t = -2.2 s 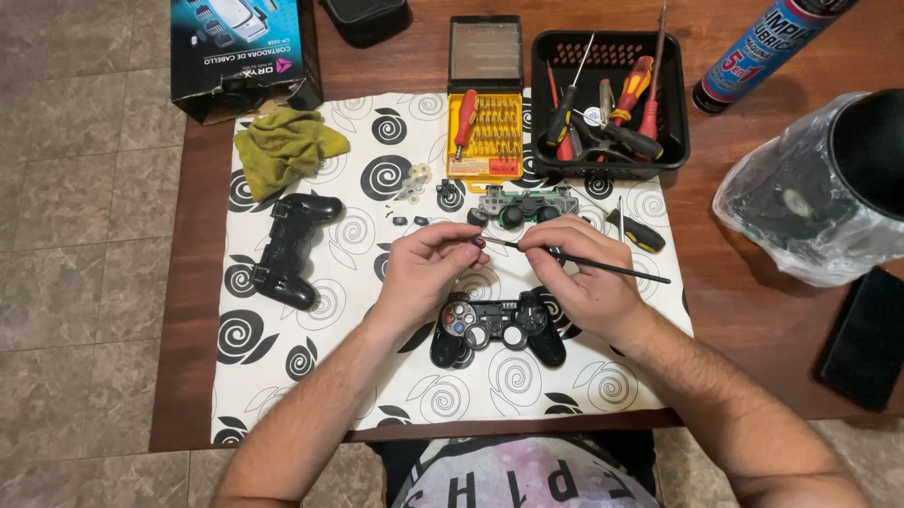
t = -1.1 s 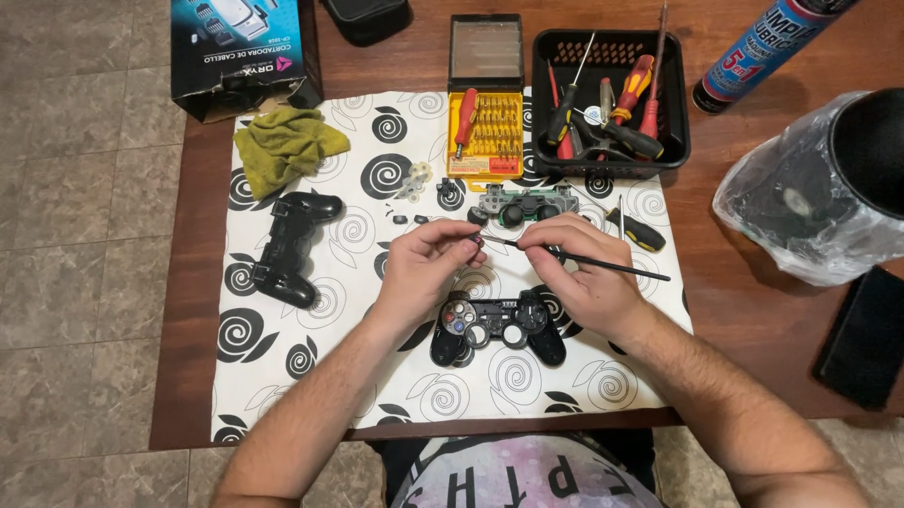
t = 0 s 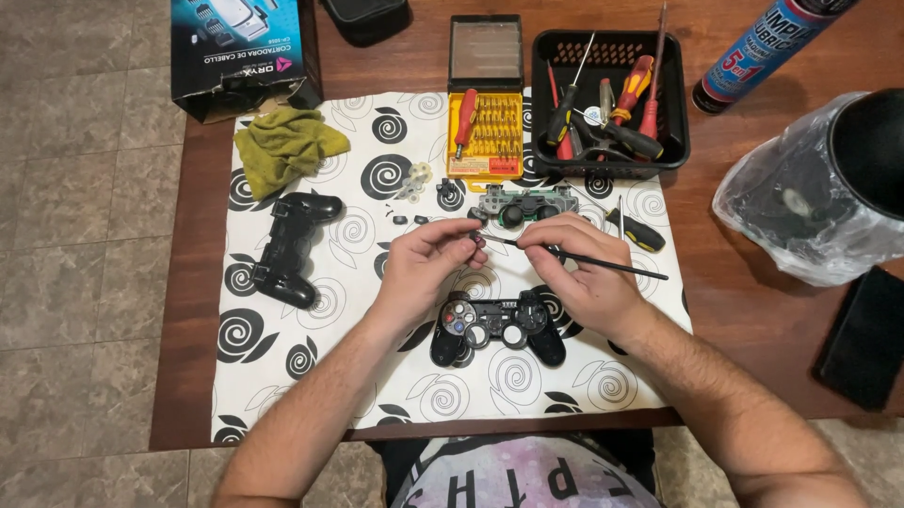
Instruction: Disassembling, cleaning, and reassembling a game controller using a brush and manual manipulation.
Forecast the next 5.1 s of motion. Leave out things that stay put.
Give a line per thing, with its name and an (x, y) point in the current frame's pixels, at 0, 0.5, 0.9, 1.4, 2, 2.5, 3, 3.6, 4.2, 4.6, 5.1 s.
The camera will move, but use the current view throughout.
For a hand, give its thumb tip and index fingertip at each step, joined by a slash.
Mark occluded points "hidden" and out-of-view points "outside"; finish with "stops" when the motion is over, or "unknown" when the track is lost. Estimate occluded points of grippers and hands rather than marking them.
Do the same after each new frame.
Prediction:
thin black paintbrush: (575, 257) (575, 256) (575, 257) (576, 257) (573, 258) (572, 256) (575, 260) (587, 236) (596, 244) (591, 257) (583, 265)
right hand: (529, 240)/(521, 243) (529, 241)/(519, 243) (530, 241)/(520, 243) (529, 242)/(520, 243) (526, 243)/(516, 244) (529, 242)/(518, 243) (531, 245)/(518, 248) (544, 228)/(535, 230) (533, 241)/(534, 234) (532, 244)/(527, 247) (526, 247)/(516, 252)

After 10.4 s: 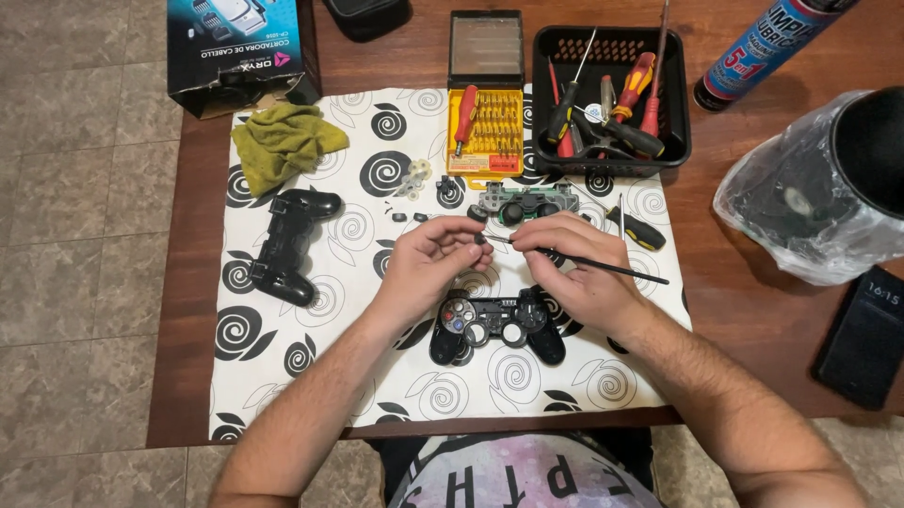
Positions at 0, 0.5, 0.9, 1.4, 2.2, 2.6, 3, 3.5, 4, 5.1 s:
thin black paintbrush: (576, 258) (573, 260) (572, 261) (574, 260) (591, 238) (582, 255) (591, 246) (575, 255) (575, 254) (578, 247)
right hand: (524, 243)/(512, 248) (523, 244)/(513, 249) (522, 245)/(512, 250) (523, 243)/(511, 248) (538, 232)/(533, 233) (526, 239)/(520, 244) (537, 231)/(530, 234) (523, 241)/(515, 244) (525, 241)/(517, 244) (531, 238)/(522, 240)

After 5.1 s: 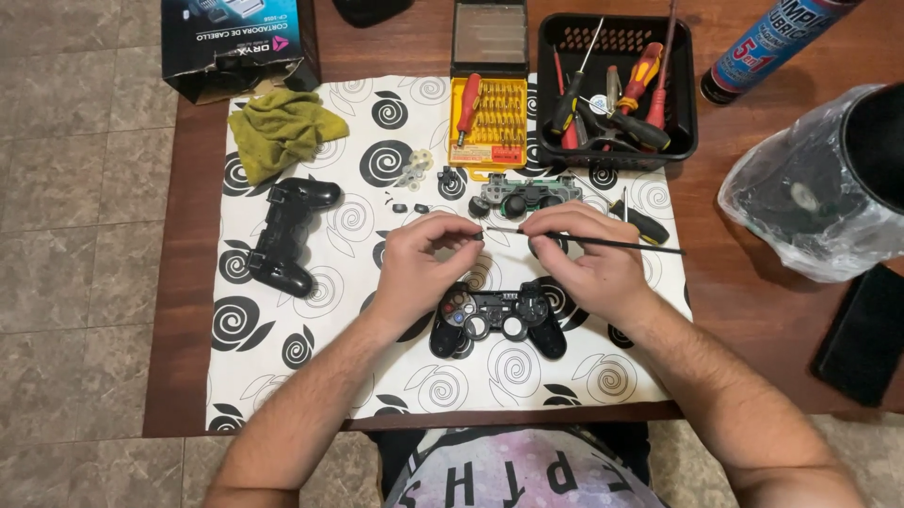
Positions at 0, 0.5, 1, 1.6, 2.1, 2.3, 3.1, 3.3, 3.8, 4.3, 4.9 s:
thin black paintbrush: (583, 240) (581, 243) (596, 252) (586, 245) (588, 228) (584, 233) (595, 224) (592, 226) (594, 229) (578, 241) (577, 245)
left hand: (478, 243)/(479, 229) (484, 247)/(480, 234) (483, 242)/(482, 231) (480, 239)/(482, 229) (462, 221)/(475, 211) (484, 244)/(490, 237) (476, 240)/(467, 216) (489, 251)/(477, 239) (473, 234)/(475, 211) (479, 242)/(471, 226) (391, 223)/(405, 207)

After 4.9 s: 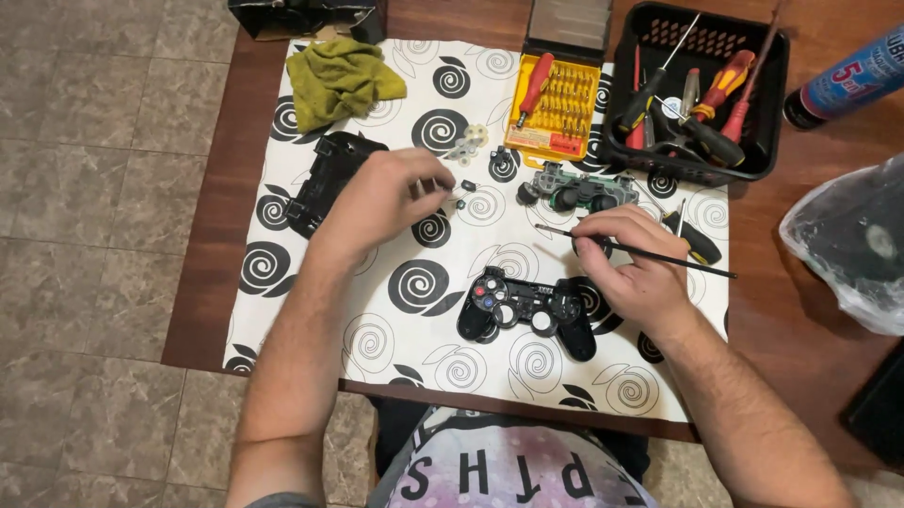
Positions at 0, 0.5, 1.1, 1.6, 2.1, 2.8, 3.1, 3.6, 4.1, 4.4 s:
thin black paintbrush: (634, 251) (631, 250) (629, 251) (629, 253) (628, 253) (553, 283) (577, 254) (592, 216) (574, 231) (566, 234)
black controller front shell with colored buttons: (527, 305) (527, 305) (527, 305) (527, 305) (527, 305) (527, 290) (543, 250) (555, 220) (546, 223) (540, 232)
left hand: (441, 196)/(458, 181) (453, 219)/(465, 210) (460, 213)/(468, 201) (451, 212)/(463, 193) (463, 223)/(467, 205) (515, 224)/(516, 218) (514, 208)/(523, 191) (512, 204)/(512, 190) (511, 208)/(507, 193) (512, 212)/(507, 203)
right hand: (580, 231)/(575, 232) (576, 232)/(572, 231) (576, 233)/(571, 233) (574, 234)/(570, 233) (576, 234)/(567, 234) (527, 310)/(540, 284) (543, 268)/(566, 253) (551, 234)/(577, 230) (536, 224)/(560, 242) (527, 221)/(558, 243)

